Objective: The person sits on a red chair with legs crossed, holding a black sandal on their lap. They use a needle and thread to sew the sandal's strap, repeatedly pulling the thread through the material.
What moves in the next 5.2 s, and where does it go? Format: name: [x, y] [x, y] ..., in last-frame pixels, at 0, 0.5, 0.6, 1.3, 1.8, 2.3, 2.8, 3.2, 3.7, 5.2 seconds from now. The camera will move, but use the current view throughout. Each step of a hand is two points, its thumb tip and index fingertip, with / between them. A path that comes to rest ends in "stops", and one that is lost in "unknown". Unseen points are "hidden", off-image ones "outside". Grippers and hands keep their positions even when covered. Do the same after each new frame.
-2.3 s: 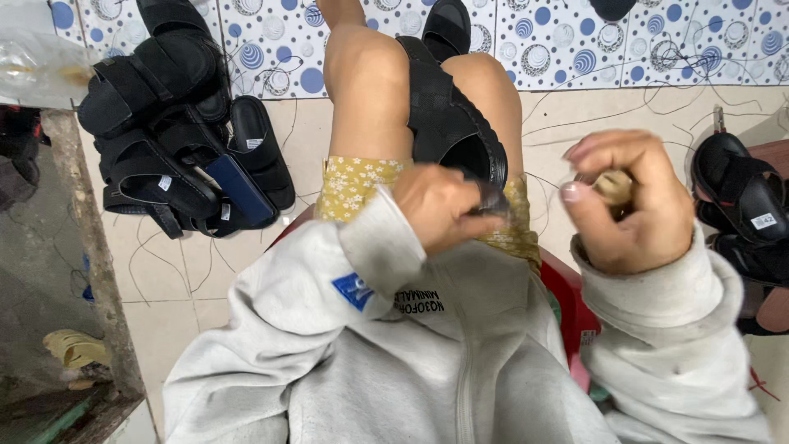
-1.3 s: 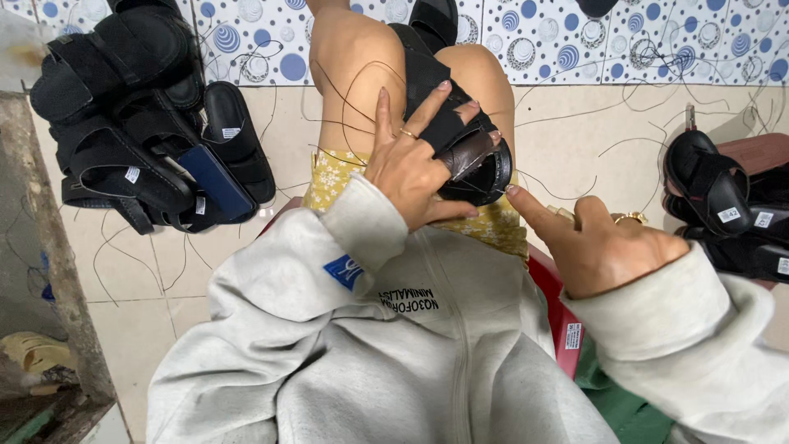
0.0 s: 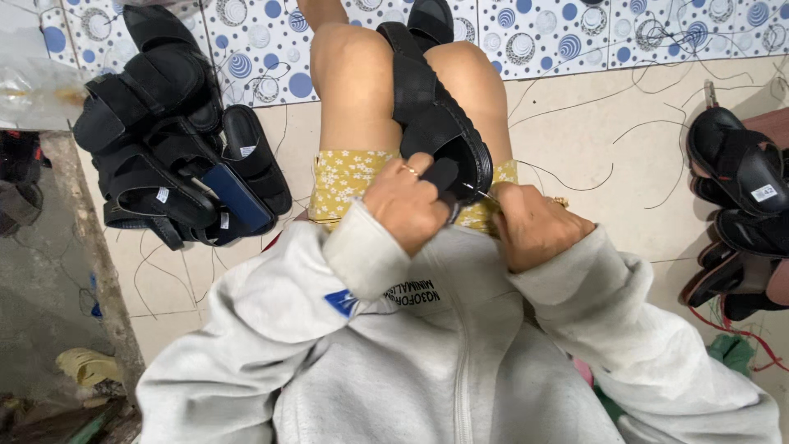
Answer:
wooden-handled sewing awl: [508, 203] [505, 199] [519, 200] [565, 232] [526, 248] [583, 177] [555, 222] [613, 210] [573, 196] [543, 199]
long black sewing thread: [451, 192] [453, 191] [457, 191] [423, 191] [394, 169] [489, 214] [402, 163] [518, 184] [343, 160] [304, 131]
left hand: [447, 214]/[434, 212] [459, 211]/[456, 161] [455, 215]/[462, 157] [371, 134]/[354, 129] [477, 255]/[479, 242] [426, 219]/[414, 213] [277, 67]/[301, 86] [428, 146]/[426, 120] [146, 135]/[106, 149] [473, 209]/[479, 139]
right hand: [490, 213]/[493, 192] [494, 205]/[483, 176] [511, 211]/[486, 178] [542, 233]/[531, 202] [521, 248]/[495, 209] [549, 165]/[558, 126] [593, 182]/[585, 213] [630, 180]/[599, 210] [552, 202]/[535, 161] [539, 218]/[497, 181]

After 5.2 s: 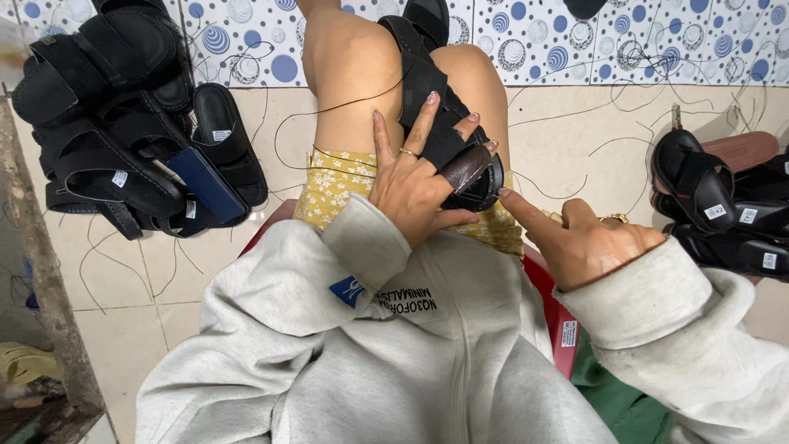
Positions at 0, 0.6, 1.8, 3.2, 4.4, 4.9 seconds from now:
wooden-handled sewing awl: [552, 217] [546, 208] [517, 207] [533, 242] [564, 223] [662, 197]
long black sewing thread: [302, 123] [302, 123] [314, 140] [351, 124] [376, 131] [398, 132]
left hand: [477, 220]/[492, 150] [482, 217]/[498, 148] [462, 249]/[460, 237] [453, 197]/[400, 209] [263, 2]/[302, 24] [439, 213]/[438, 193]
right hand: [544, 234]/[508, 195] [528, 226]/[513, 192] [510, 216]/[499, 178] [484, 247]/[518, 214] [568, 191]/[562, 221] [612, 183]/[618, 167]

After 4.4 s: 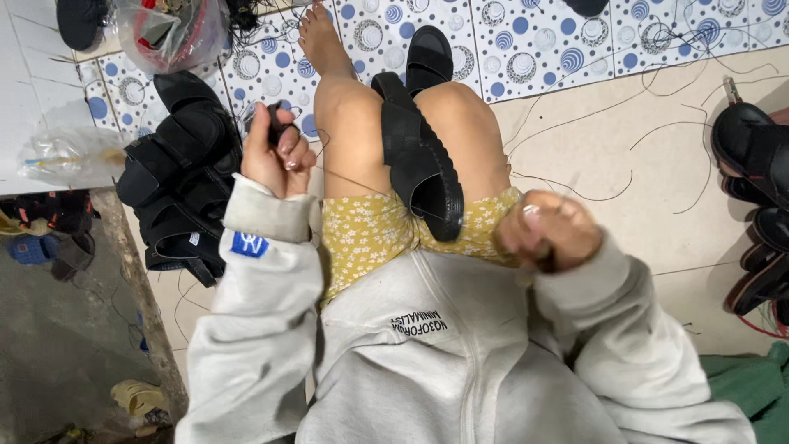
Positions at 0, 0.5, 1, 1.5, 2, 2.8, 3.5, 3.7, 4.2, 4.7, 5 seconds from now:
black cross-strap sandal: [414, 154] [414, 154] [402, 181] [368, 128] [410, 150] [399, 154] [400, 149] [400, 147] [410, 153] [401, 152] [409, 158]
wooden-handled sewing awl: [538, 244] [608, 214] [442, 194] [441, 228] [454, 206] [505, 241] [508, 260] [508, 263] [509, 253] [491, 254] [484, 255]
long black sewing thread: [357, 185] [350, 190] hidden hidden hidden [319, 238] [319, 238] [319, 238] [319, 238] [319, 238] [326, 239]
left hand: [257, 104]/[289, 112] [392, 255]/[395, 237] [138, 248]/[116, 255] [418, 299]/[394, 292] [341, 250]/[315, 260] [436, 271]/[427, 211] [446, 264]/[445, 204] [449, 262]/[448, 201] [459, 251]/[459, 188] [455, 263]/[456, 204] [417, 271]/[408, 271]
right hand: [533, 214]/[538, 242] [556, 207]/[562, 191] [426, 233]/[426, 167] [427, 223]/[408, 189] [428, 207]/[418, 172] [502, 255]/[480, 215] [497, 276]/[475, 243] [494, 276]/[476, 241] [495, 259]/[477, 226] [484, 266]/[469, 238] [478, 268]/[456, 229]

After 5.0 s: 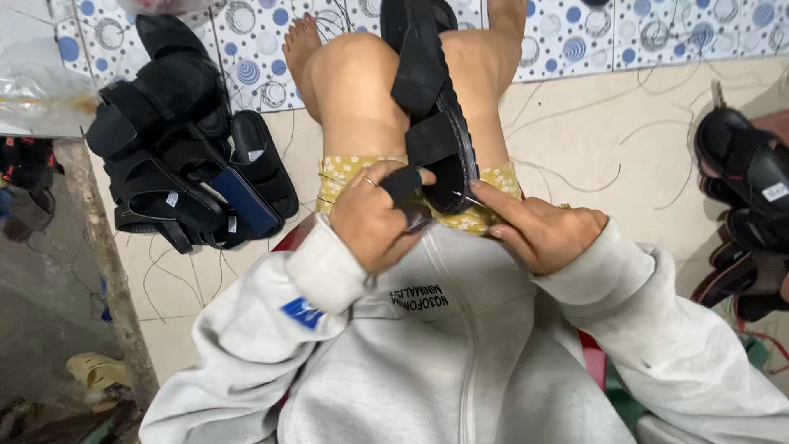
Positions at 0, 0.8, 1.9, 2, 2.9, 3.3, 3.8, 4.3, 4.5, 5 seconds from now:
black cross-strap sandal: [434, 99] [432, 102] [430, 98] [427, 96] [427, 96] [427, 96] [428, 101] [413, 105] [417, 104] [419, 94]
wooden-handled sewing awl: [499, 212] [545, 233] [657, 191] [749, 163] [520, 224] [552, 225] [547, 219] [511, 212] [508, 214] [499, 208]
long black sewing thread: [335, 183] [483, 206] [524, 177] [540, 173] [379, 132] [397, 175] [336, 195] [386, 190] [337, 180] [337, 180]
left hand: [432, 222]/[420, 224] [455, 209]/[422, 205] [424, 220]/[419, 210] [398, 230]/[365, 232] [292, 7]/[293, 29] [310, 42]/[328, 32] [464, 223]/[446, 211] [355, 174]/[337, 158] [429, 200]/[435, 194] [441, 195]/[427, 226]
right hand: [492, 225]/[472, 184] [581, 280]/[507, 213] [606, 194]/[616, 148] [688, 154]/[711, 123] [517, 197]/[504, 222] [540, 193]/[528, 218] [536, 189]/[526, 200] [504, 227]/[484, 195] [501, 231]/[479, 197] [506, 225]/[466, 183]

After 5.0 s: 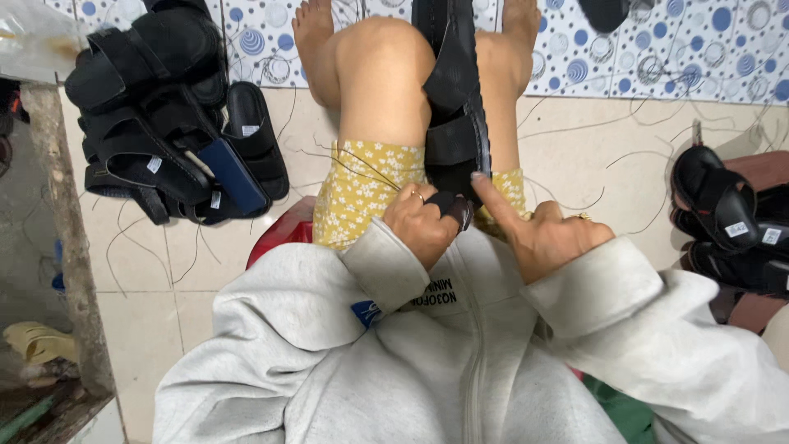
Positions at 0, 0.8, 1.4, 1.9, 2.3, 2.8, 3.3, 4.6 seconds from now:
wooden-handled sewing awl: [515, 212] [505, 207] [502, 206] [506, 208] [605, 257] [545, 238] [536, 234] [591, 172]
long black sewing thread: [364, 166] [363, 158] [439, 199] [378, 177] [517, 205] [424, 193] [404, 153] [402, 141]
left hand: [462, 192]/[443, 222] [463, 216]/[448, 215] [418, 212]/[408, 217] [467, 204]/[470, 174] [470, 204]/[439, 199] [376, 119]/[354, 123] [507, 250]/[493, 249] [460, 201]/[426, 189]
right hand: [519, 229]/[486, 184] [504, 205]/[484, 179] [503, 212]/[490, 180] [504, 211]/[487, 180] [614, 262]/[574, 224] [507, 242]/[512, 207] [517, 236]/[487, 212] [558, 175]/[568, 160]

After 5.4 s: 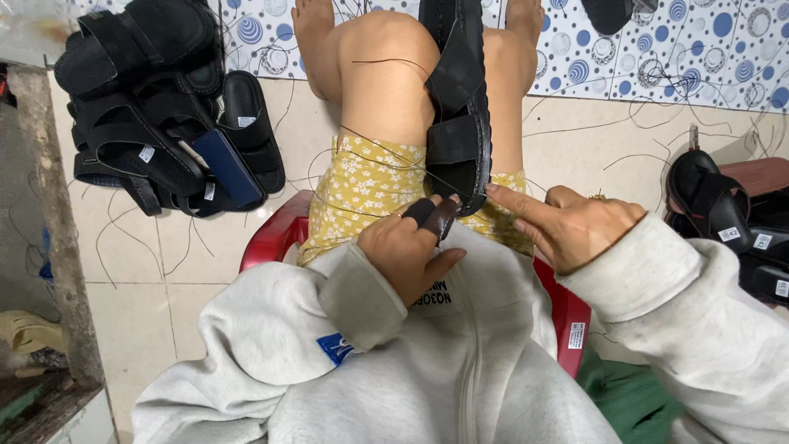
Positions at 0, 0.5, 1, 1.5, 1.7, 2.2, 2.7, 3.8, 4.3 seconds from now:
black cross-strap sandal: [459, 96] [458, 97] [461, 95] [461, 95] [461, 95] [466, 91] [465, 93] [484, 79] [484, 79]
wooden-handled sewing awl: [530, 210] [507, 208] [500, 202] [509, 202] [502, 207] [506, 205] [595, 228] [532, 231] [522, 216]
long black sewing thread: [370, 148] [370, 148] [378, 148] [390, 153] [367, 136] [372, 99] [516, 202] [392, 147] [470, 208]
left hand: [463, 255]/[446, 212] [466, 247]/[461, 211] [447, 223]/[434, 223] [312, 123]/[290, 91] [437, 186]/[431, 192] [458, 208]/[444, 187] [470, 201]/[444, 192] [501, 234]/[501, 223] [422, 171]/[434, 176]
right hand: [519, 230]/[499, 193] [517, 228]/[470, 183] [490, 219]/[479, 179] [499, 212]/[490, 173] [493, 209]/[486, 175] [491, 210]/[493, 188] [600, 260]/[555, 204] [529, 230]/[518, 198] [510, 213]/[525, 232]

